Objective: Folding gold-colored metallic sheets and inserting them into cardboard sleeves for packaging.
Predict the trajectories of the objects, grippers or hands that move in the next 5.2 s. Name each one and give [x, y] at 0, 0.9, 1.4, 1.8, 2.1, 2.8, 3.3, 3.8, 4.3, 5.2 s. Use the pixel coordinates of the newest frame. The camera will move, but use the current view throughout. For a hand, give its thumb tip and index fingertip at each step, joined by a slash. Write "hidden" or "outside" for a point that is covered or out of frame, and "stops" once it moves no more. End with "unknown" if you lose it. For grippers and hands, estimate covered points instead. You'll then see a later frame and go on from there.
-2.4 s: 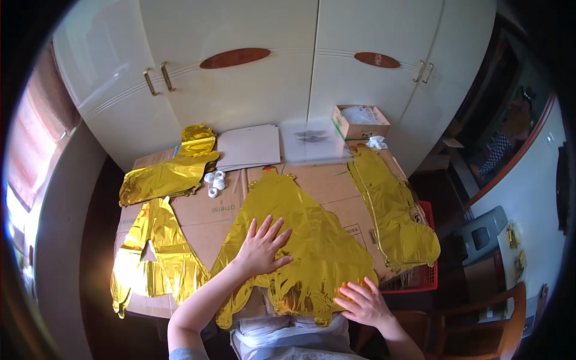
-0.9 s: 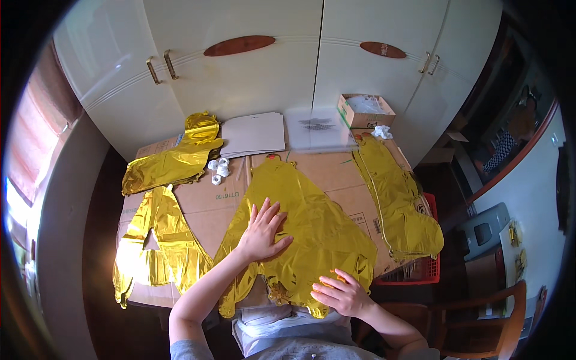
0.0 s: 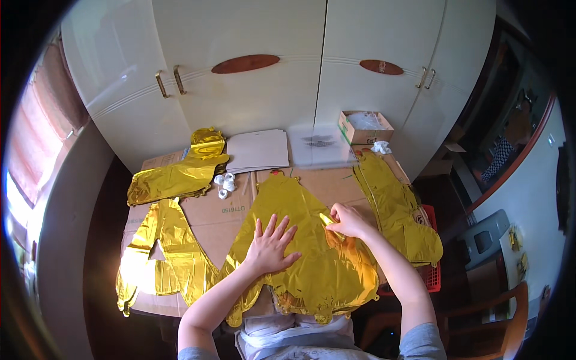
gold foil letter A balloon: [295, 245] [296, 246] [300, 242] [299, 246] [296, 252] [306, 249] [306, 247] [293, 249] stops
left hand: [299, 254]/[293, 225] [301, 256]/[286, 229] [298, 254]/[285, 221] [310, 255]/[315, 239] [308, 250]/[311, 230] [313, 252]/[316, 224] stops
right hand: [327, 226]/[334, 214] [318, 248]/[311, 235] [313, 253]/[306, 216] [315, 257]/[307, 214] [317, 260]/[306, 211] [375, 290]/[389, 277] [363, 299]/[366, 297] [370, 294]/[376, 279] [360, 295]/[362, 277] [280, 315]/[269, 301]

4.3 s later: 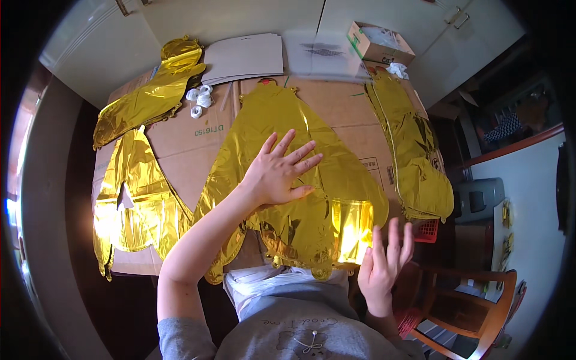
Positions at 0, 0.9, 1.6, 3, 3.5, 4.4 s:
right hand: [367, 249]/[372, 228] [268, 266]/[256, 248] [313, 244]/[314, 222] [333, 253]/[324, 237] [334, 258]/[330, 254] [319, 240]/[317, 204]

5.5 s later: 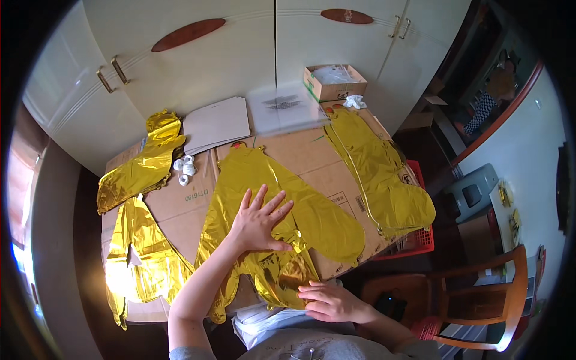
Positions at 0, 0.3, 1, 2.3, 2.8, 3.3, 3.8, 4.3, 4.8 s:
right hand: [310, 309]/[308, 303] [335, 275]/[326, 260] [314, 311]/[305, 280] [312, 283]/[301, 271] [314, 287]/[302, 273] [317, 286]/[308, 283] [324, 298]/[319, 295] [311, 281]/[305, 270] [314, 254]/[308, 234]

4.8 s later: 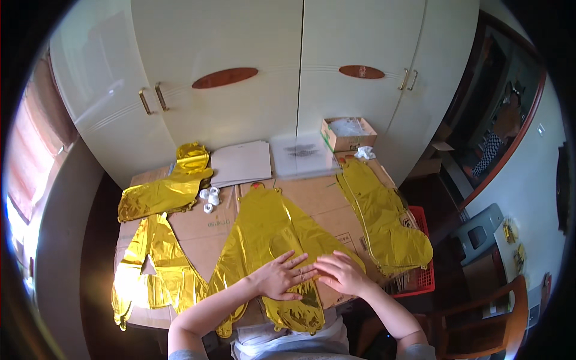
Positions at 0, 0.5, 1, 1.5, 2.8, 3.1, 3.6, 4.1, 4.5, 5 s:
gold foil letter A balloon: [281, 254] [281, 257] [282, 262] [285, 264] [278, 265] stops
left hand: [302, 298]/[316, 271] [284, 279]/[278, 246] unknown
right hand: [319, 285]/[316, 267] [319, 281]/[316, 258] [322, 281]/[324, 256] [344, 275]/[356, 249] [276, 308]/[276, 288] [316, 282]/[309, 274] [320, 287]/[313, 281] stops

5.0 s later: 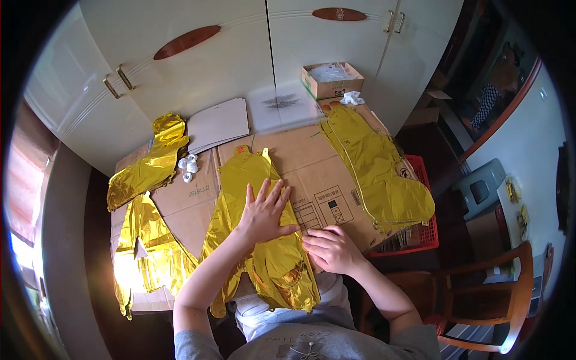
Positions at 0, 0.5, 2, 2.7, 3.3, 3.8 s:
left hand: [297, 230]/[286, 186] [292, 216]/[274, 166] [292, 215]/[278, 170] [292, 215]/[277, 170] [291, 207]/[272, 162] [289, 206]/[271, 160]
right hand: [311, 253]/[306, 245] [312, 252]/[306, 244] [316, 246]/[306, 243] [318, 252]/[309, 250] [313, 252]/[308, 251] [303, 225]/[293, 217]

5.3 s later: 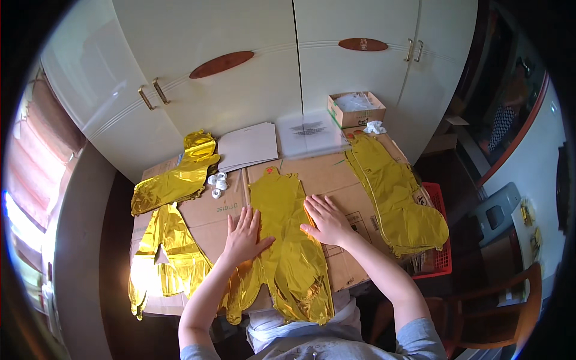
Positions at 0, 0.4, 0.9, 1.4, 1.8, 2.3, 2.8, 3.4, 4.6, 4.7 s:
gold foil letter A balloon: [282, 243] [287, 243] [285, 247] [286, 248] [285, 248] [282, 248] [287, 248] [290, 247] [299, 244] [299, 245]
left hand: [273, 240]/[255, 210] [282, 239]/[265, 208] [303, 287]/[302, 253] [301, 300]/[298, 268] [275, 320]/[268, 298] [234, 304]/[213, 296] [244, 303]/[235, 305] [312, 287]/[301, 286] unknown
right hand: [301, 225]/[307, 199] [301, 226]/[308, 199] [304, 240]/[305, 212] [305, 253]/[303, 225] [308, 253]/[303, 227] [303, 266]/[295, 242] [287, 271]/[273, 258] [287, 251]/[290, 235] [307, 245]/[304, 246] [307, 243]/[305, 245]

